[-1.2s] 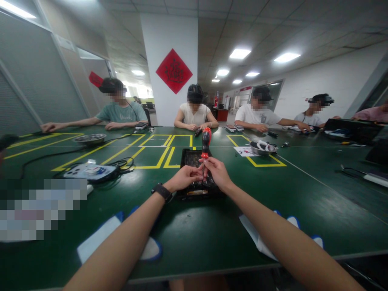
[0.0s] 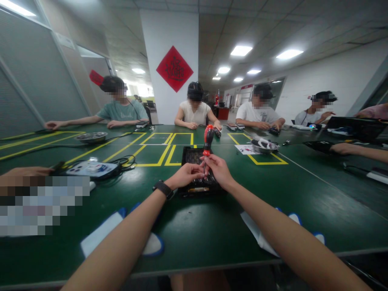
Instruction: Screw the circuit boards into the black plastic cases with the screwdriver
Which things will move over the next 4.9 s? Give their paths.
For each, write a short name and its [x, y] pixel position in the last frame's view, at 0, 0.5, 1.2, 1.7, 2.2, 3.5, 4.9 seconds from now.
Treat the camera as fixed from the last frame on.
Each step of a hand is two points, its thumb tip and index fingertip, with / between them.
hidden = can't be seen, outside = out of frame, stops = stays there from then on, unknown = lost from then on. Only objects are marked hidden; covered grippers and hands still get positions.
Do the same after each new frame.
red and black screwdriver: [207, 149] [209, 148] [208, 148] [208, 148] [209, 147] [206, 148] [219, 160]
left hand: [206, 176]/[206, 177] [206, 175]/[204, 177] [206, 177]/[207, 177] [206, 177]/[206, 178] [206, 176]/[205, 177] [207, 177]/[206, 176] [192, 162]/[197, 160]

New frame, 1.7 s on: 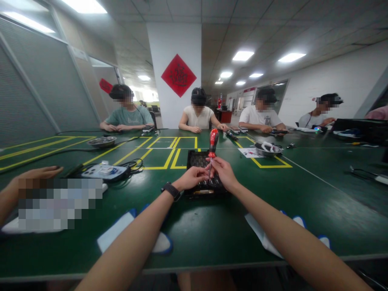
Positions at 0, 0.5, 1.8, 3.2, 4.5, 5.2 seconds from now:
red and black screwdriver: [212, 152] [213, 151] [211, 152] [223, 164] [231, 163] [229, 162]
left hand: [211, 179]/[211, 180] [211, 178]/[210, 179] [212, 180]/[211, 179] [197, 165]/[202, 163] [203, 173]/[202, 171] [201, 171]/[202, 172]
right hand: [214, 160]/[208, 160] [212, 161]/[208, 160] [212, 162]/[208, 160] [212, 165]/[213, 164] [226, 159]/[228, 162] [222, 160]/[224, 162]

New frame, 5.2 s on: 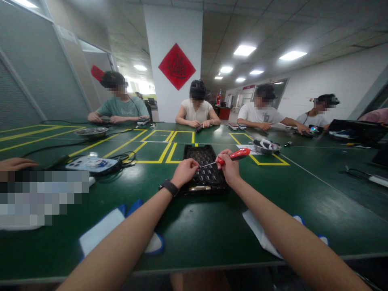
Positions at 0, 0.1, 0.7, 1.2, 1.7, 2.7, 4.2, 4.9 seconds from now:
red and black screwdriver: [228, 158] [229, 158] [223, 157] [217, 153] [218, 153] [223, 151] [225, 153] [226, 159]
left hand: [198, 166]/[199, 167] [198, 166]/[199, 167] [197, 165]/[198, 167] [196, 164]/[196, 166] [197, 165]/[198, 165] [195, 161]/[198, 162] [210, 166]/[209, 184] [206, 162]/[208, 182]
right hand: [221, 155]/[222, 157] [221, 155]/[223, 157] [212, 157]/[215, 157] [210, 157]/[209, 154] [211, 157]/[210, 154] [216, 152]/[216, 151] [224, 149]/[221, 155] [226, 151]/[224, 158]

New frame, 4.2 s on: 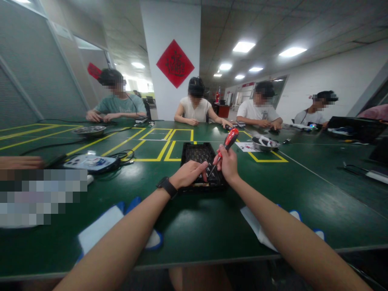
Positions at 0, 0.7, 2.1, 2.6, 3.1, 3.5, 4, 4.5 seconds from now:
red and black screwdriver: [223, 150] [224, 156] [221, 143] [221, 144] [216, 144] stops
left hand: [208, 163]/[207, 180] [203, 159]/[206, 178] [213, 170]/[211, 172] [214, 172]/[208, 173] [214, 172]/[210, 171] stops
right hand: [222, 146]/[219, 152] [224, 148]/[222, 155] [219, 145]/[216, 146] [221, 147]/[214, 146] [217, 148]/[210, 148] stops

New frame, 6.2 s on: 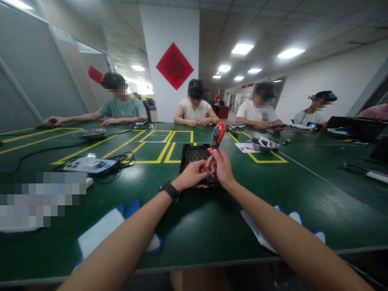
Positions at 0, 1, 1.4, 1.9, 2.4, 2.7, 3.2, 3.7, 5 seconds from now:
red and black screwdriver: [215, 145] [218, 146] [215, 145] [214, 146] [213, 147] [213, 146] [177, 142] [169, 154] [181, 160]
black plastic case: [200, 167] [200, 167] [200, 167] [200, 167] [200, 167] [200, 167] [200, 167] [200, 168] [312, 181]
left hand: [212, 173]/[209, 171] [214, 175]/[209, 174] [213, 174]/[211, 172] [213, 175]/[210, 172] [213, 175]/[210, 173] [213, 172]/[211, 174] [174, 152]/[180, 156] [176, 162]/[178, 168] [182, 167]/[179, 172]
right hand: [216, 150]/[209, 151] [216, 150]/[210, 150] [216, 150]/[211, 150] [216, 150]/[210, 150] [216, 150]/[211, 150] [216, 150]/[211, 152] [233, 152]/[230, 152] [220, 157]/[218, 161] [329, 167]/[331, 171]

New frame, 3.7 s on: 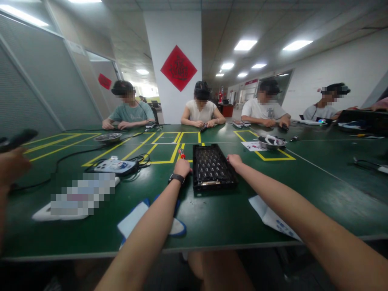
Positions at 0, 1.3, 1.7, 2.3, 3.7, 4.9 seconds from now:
red and black screwdriver: [182, 156] [194, 161] stops
black plastic case: [212, 167] [319, 177] [314, 177] [311, 176] stops
left hand: [189, 163]/[191, 168] [195, 167]/[192, 172] stops
right hand: [229, 158]/[228, 160] [337, 164]/[340, 168] [328, 167]/[330, 171] unknown

